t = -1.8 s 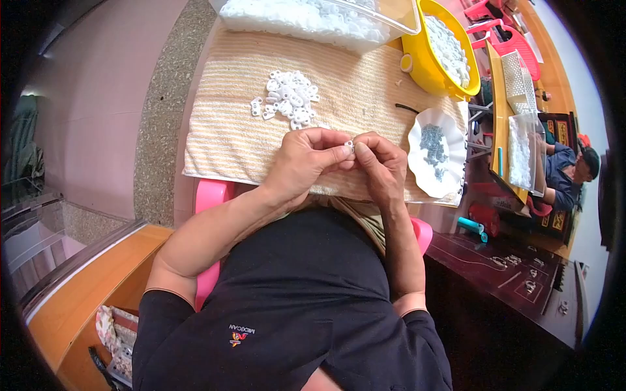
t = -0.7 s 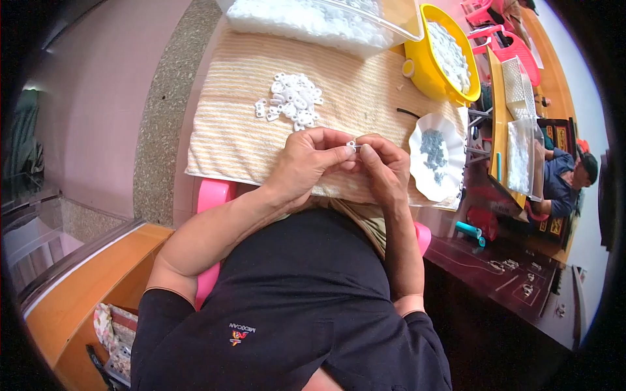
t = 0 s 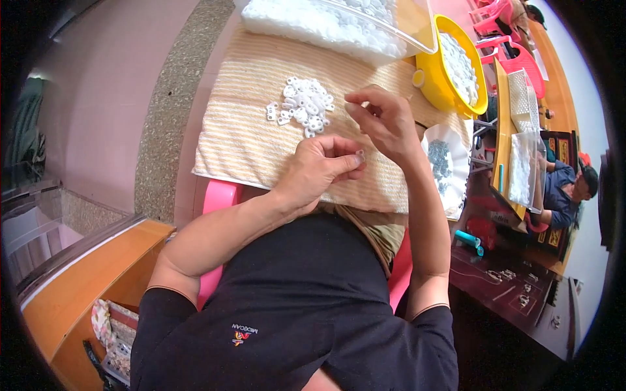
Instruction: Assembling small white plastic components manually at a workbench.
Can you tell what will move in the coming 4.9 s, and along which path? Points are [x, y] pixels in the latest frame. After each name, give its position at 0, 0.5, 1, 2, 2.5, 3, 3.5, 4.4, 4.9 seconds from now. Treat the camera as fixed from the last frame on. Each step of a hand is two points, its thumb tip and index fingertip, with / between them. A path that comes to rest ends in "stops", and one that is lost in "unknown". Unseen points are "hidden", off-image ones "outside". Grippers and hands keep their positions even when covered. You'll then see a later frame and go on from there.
white two-hole cord-lock housing: hidden [327, 101] [370, 112] [375, 152] [373, 155] [372, 156] stops
right hand: [353, 108]/[351, 100] [333, 101]/[338, 97] [369, 118]/[365, 108] [373, 160]/[374, 143] [372, 164]/[371, 145] stops

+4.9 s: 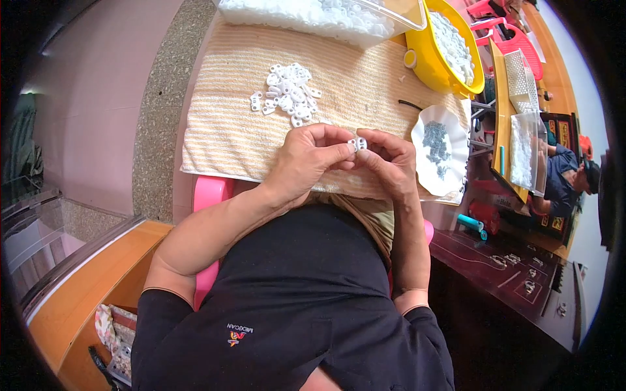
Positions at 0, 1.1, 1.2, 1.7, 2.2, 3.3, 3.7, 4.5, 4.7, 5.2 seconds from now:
left hand: [351, 145]/[351, 140] [356, 147]/[354, 142] [356, 147]/[355, 142] [357, 152]/[353, 152] [357, 153]/[354, 153] [368, 179]/[363, 178] [376, 196]/[370, 194] [345, 147]/[339, 142] [322, 135]/[327, 130] [314, 131]/[316, 131]
right hand: [361, 153]/[359, 132] [365, 154]/[360, 134] [365, 157]/[360, 136] [363, 164]/[361, 141] [360, 166]/[358, 145] [394, 109]/[392, 96] [373, 113]/[372, 105] [376, 116]/[373, 110] [380, 123]/[379, 113] [372, 127]/[371, 124]

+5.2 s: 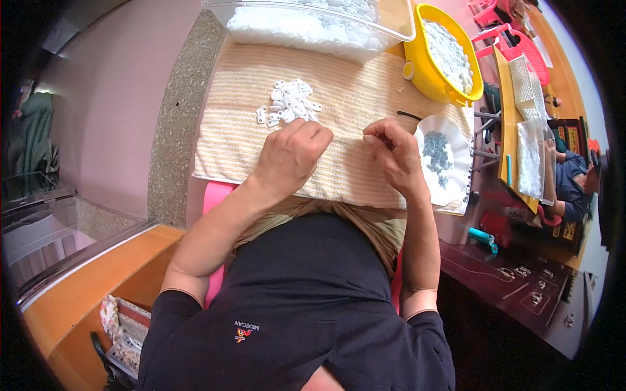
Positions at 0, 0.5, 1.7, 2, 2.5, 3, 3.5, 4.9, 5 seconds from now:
left hand: [315, 142]/[317, 142] [316, 141]/[322, 136] [325, 142]/[325, 137] [336, 144]/[333, 139] [342, 141]/[346, 132] [337, 140]/[341, 134] [341, 141]/[342, 138] stops
right hand: [370, 138]/[370, 135] [361, 142]/[361, 139] [358, 142]/[359, 138] [360, 139]/[359, 138] [363, 137]/[360, 138] [363, 136]/[361, 137] [361, 138]/[359, 136] [356, 139]/[352, 139] [356, 140]/[351, 139]

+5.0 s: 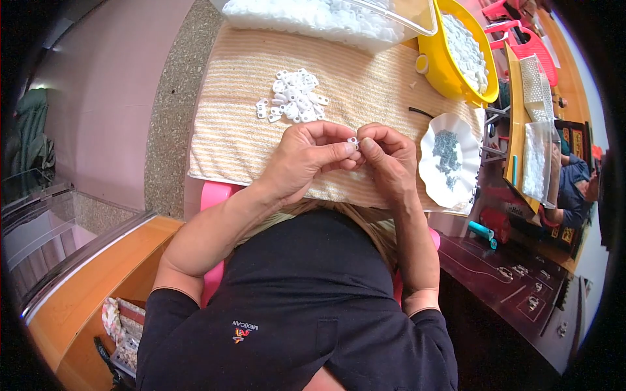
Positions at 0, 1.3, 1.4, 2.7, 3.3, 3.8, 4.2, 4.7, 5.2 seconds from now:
small white plastic cord-lock plunger: [352, 143] [352, 141] [351, 140] [355, 143] [375, 184] [369, 167] [367, 164] [363, 158] [357, 149]
tiny metal spring: [359, 142] [359, 140] [359, 140] [363, 141] [385, 184] [378, 167] [376, 164] [372, 157] [366, 147]
handful of white plastic housings: [302, 99] [302, 99] [302, 99] [302, 99] [299, 98] [338, 96] [352, 101] stops
left hand: [350, 145]/[354, 138] [348, 142]/[351, 136] [348, 142]/[351, 136] [348, 145]/[352, 139] [367, 188]/[375, 176] [362, 172]/[368, 161] [359, 169]/[364, 158] [357, 164]/[360, 154] [349, 151]/[353, 144]
right hand: [366, 139]/[361, 138] [365, 142]/[358, 135] [365, 142]/[358, 135] [374, 124]/[367, 120] [305, 121]/[291, 100] [341, 111]/[334, 95] [365, 114]/[360, 99] [380, 112]/[377, 101] [369, 132]/[368, 122]

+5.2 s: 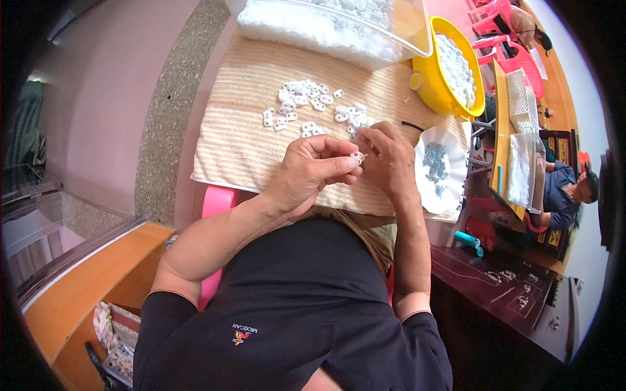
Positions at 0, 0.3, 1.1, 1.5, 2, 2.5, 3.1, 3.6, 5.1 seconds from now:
right hand: [365, 143]/[364, 134] [369, 149]/[362, 137] [363, 152]/[358, 138] [363, 153]/[358, 139] [367, 147]/[363, 131] [370, 145]/[370, 133] [375, 139]/[374, 127] [370, 143]/[370, 131] [365, 156]/[361, 142]

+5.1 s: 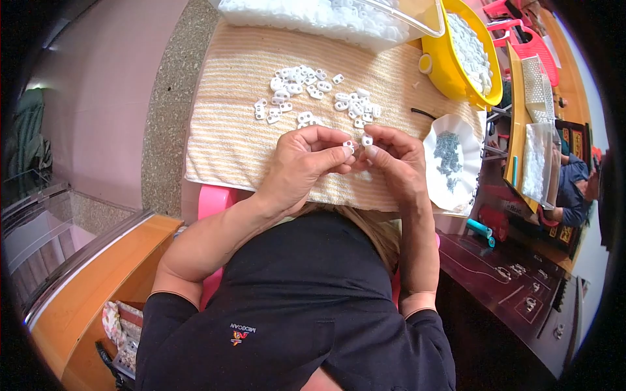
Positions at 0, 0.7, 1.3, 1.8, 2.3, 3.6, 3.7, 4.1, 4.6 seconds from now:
white two-hole cord-lock housing: [367, 141] [366, 140] [366, 145] [365, 146] [363, 147] [361, 151] stops
right hand: [369, 148]/[365, 132] [369, 144]/[363, 131] [367, 153]/[362, 133] [366, 154]/[360, 135] [365, 155]/[359, 135] [363, 163]/[358, 140] stops

